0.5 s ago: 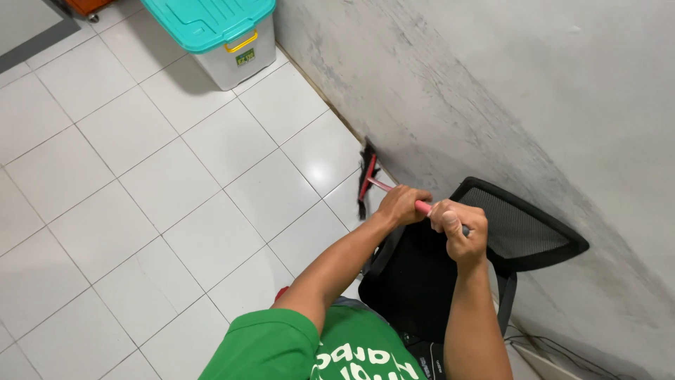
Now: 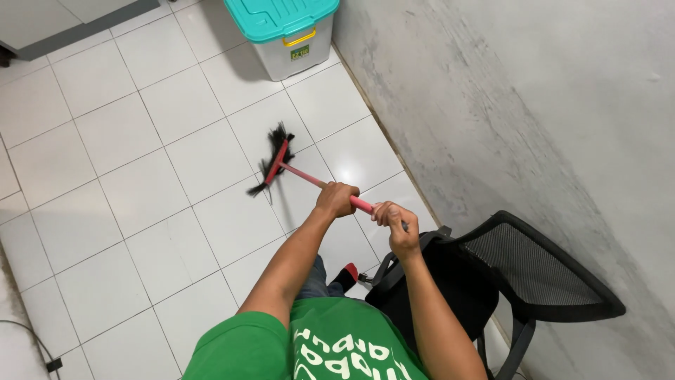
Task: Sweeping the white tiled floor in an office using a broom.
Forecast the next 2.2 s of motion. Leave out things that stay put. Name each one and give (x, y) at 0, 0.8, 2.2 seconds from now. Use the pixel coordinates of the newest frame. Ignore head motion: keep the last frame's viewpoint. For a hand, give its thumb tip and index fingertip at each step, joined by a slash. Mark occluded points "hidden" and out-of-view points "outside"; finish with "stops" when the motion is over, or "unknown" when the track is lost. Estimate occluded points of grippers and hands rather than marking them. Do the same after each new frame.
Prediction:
red broom with black bristles: (308, 177) (352, 137) (255, 87)
left hand: (350, 204)/(352, 202) (398, 170)/(396, 168) (315, 111)/(314, 109)
right hand: (394, 207)/(386, 227) (393, 140)/(394, 165) (322, 46)/(330, 77)

